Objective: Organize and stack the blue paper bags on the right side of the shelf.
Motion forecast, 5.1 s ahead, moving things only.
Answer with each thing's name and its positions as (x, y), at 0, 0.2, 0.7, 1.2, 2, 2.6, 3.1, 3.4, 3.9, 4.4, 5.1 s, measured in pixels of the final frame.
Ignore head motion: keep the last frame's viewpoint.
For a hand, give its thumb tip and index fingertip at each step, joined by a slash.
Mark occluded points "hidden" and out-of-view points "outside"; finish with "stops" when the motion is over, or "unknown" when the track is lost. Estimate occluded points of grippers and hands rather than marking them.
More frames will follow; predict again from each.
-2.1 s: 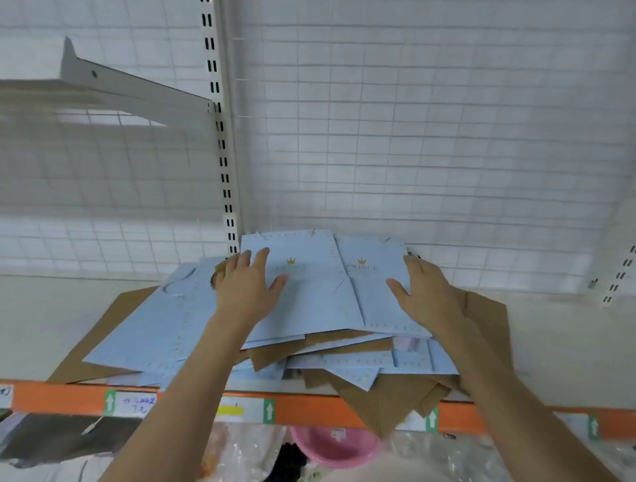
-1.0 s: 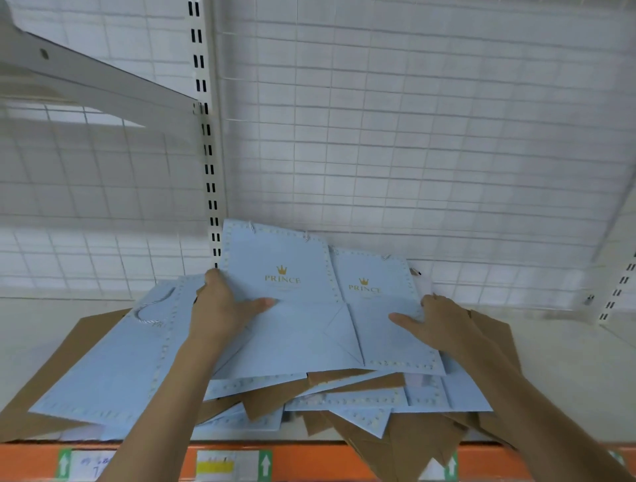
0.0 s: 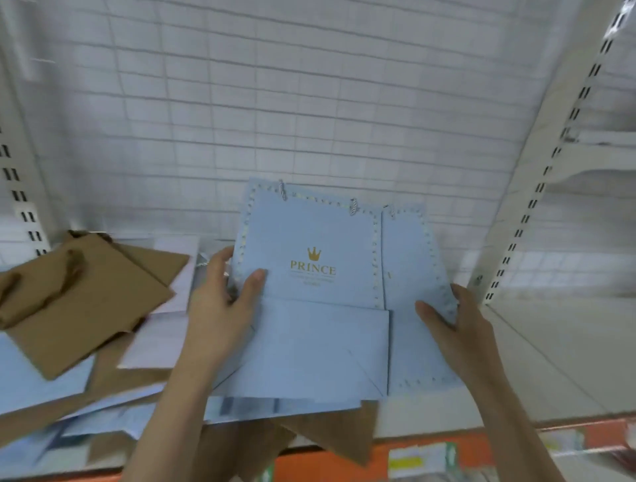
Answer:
light blue Prince paper bag: (308, 296) (410, 309) (475, 332) (599, 354) outside outside outside outside outside outside hidden
light blue Prince paper bag: (409, 298) (491, 327) (548, 341) outside outside outside outside hidden hidden hidden hidden
left hand: (260, 270)/(245, 249) (358, 287)/(346, 266) (422, 314)/(412, 300) (551, 335)/(519, 324) (622, 310)/(600, 294) outside outside outside outside outside (531, 394)/(514, 383)
right hand: (423, 302)/(440, 285) (505, 329)/(517, 313) (560, 344)/(565, 333) outside outside outside outside outside outside outside (601, 369)/(581, 346)

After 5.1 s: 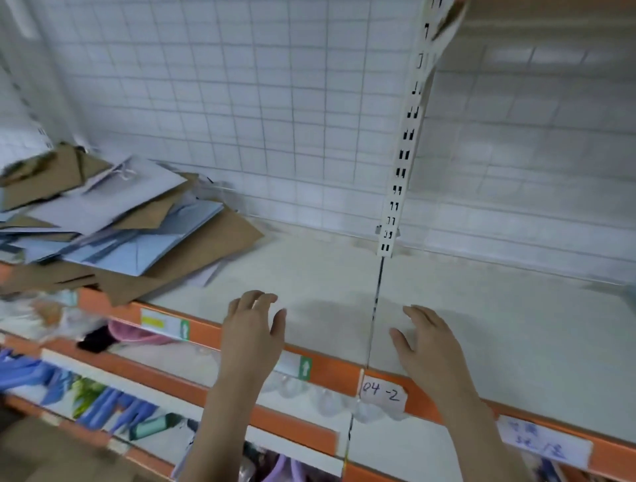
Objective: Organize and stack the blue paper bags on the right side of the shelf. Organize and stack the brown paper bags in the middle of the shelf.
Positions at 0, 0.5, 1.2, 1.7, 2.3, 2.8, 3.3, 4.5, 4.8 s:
small brown paper bag: (42, 177) (42, 177) (42, 177) (42, 177) (30, 173) outside outside (213, 218) (284, 236)
small brown paper bag: (94, 165) (94, 165) (94, 165) (94, 165) (94, 165) (86, 179) (95, 151) (304, 265) (367, 276)
left hand: (277, 315)/(272, 302) (119, 260)/(114, 251) (52, 228)/(45, 209) outside (26, 179)/(1, 152) outside outside (208, 215)/(206, 190) (273, 233)/(265, 204)
right hand: (394, 327)/(402, 304) (235, 276)/(259, 253) (119, 220)/(144, 196) (73, 192)/(93, 175) (68, 182)/(86, 169) (50, 174)/(90, 153) (69, 143)/(94, 142) (295, 267)/(321, 250) (372, 284)/(394, 253)

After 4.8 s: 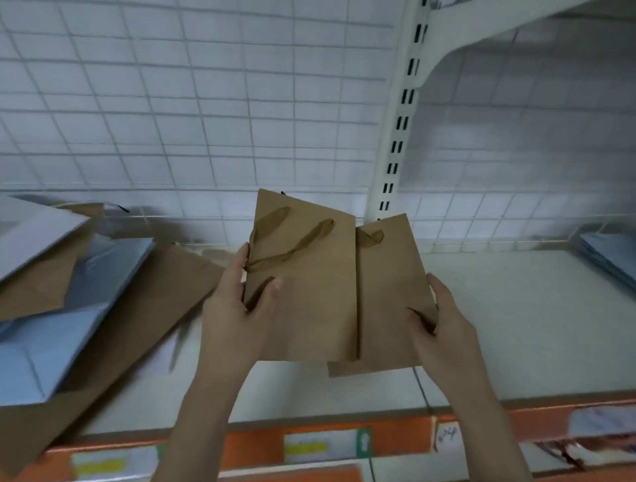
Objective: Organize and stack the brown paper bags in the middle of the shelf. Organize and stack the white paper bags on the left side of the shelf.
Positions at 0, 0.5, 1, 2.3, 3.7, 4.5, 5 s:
small brown paper bag: (303, 280) (516, 294) (565, 281) outside (516, 277) stops
small brown paper bag: (388, 296) (529, 320) (564, 302) hidden hidden hidden hidden
left hand: (276, 276)/(250, 236) (459, 285)/(427, 248) (501, 273)/(472, 244) (596, 296)/(564, 284) (151, 365)/(136, 356) outside outside
right hand: (410, 307)/(423, 265) (555, 327)/(571, 286) (605, 310)/(611, 280) outside/(627, 295) (303, 334)/(308, 302) outside outside

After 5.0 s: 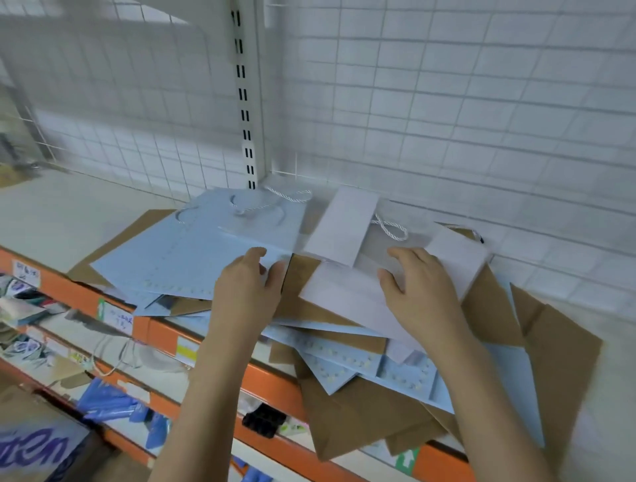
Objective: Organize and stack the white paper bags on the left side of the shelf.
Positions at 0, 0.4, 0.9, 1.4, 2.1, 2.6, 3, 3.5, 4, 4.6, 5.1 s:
translucent white bag with rope handles: (303, 221) (303, 221) (314, 234) (314, 267) (414, 306) (609, 419) (621, 412) outside outside outside outside
translucent white bag with rope handles: (437, 250) (437, 250) (432, 248) (428, 265) (531, 319) outside outside outside outside outside hidden
left hand: (280, 256)/(263, 242) (318, 237)/(273, 216) (277, 236)/(273, 205) (285, 244)/(237, 219) (396, 284)/(366, 245) (614, 403)/(582, 351) (635, 392)/(618, 359) outside outside outside outside
right hand: (385, 269)/(391, 248) (378, 269)/(388, 251) (384, 249)/(401, 234) (398, 245)/(450, 211) (575, 312)/(611, 305) outside outside outside outside outside outside

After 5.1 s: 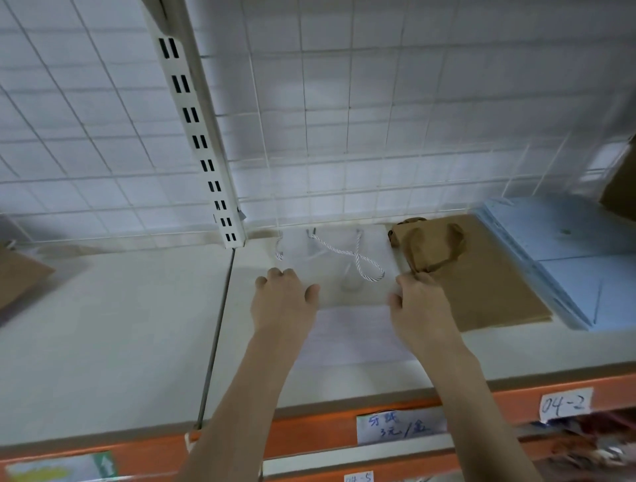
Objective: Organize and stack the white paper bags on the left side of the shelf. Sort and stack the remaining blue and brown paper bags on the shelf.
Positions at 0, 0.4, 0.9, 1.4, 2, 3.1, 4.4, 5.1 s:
translucent white bag with rope handles: outside outside outside outside outside outside outside (285, 314)
light blue Prince paper bag: outside outside outside outside outside outside outside (178, 326)
left hand: (312, 278)/(289, 280) (201, 297)/(192, 286) outside outside outside outside outside (103, 310)/(100, 326)
right hand: (399, 289)/(398, 289) (312, 292)/(323, 270) outside outside outside outside (4, 352)/(62, 329) (372, 288)/(392, 294)

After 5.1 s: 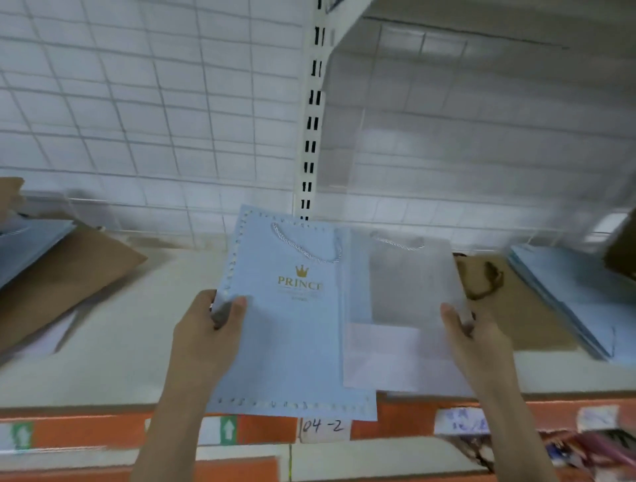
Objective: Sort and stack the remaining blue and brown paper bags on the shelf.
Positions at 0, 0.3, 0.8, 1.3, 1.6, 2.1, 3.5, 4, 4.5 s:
translucent white bag with rope handles: (405, 313) (418, 312) (433, 301) (433, 301) (433, 301) (433, 301) (433, 301) (433, 301) hidden
light blue Prince paper bag: (296, 316) (269, 302) (335, 299) (501, 300) (553, 299) outside outside hidden hidden
left hand: (239, 295)/(236, 308) (204, 291)/(196, 315) (275, 281)/(267, 297) (431, 291)/(420, 297) (474, 293)/(455, 278) (563, 286)/(564, 266) (346, 363)/(333, 361) (13, 447)/(14, 433) outside
right hand: (449, 304)/(458, 313) (451, 301)/(464, 310) (446, 298)/(462, 302) (553, 307)/(553, 308) (575, 312)/(573, 313) outside (452, 332)/(444, 316) (188, 354)/(190, 333) outside

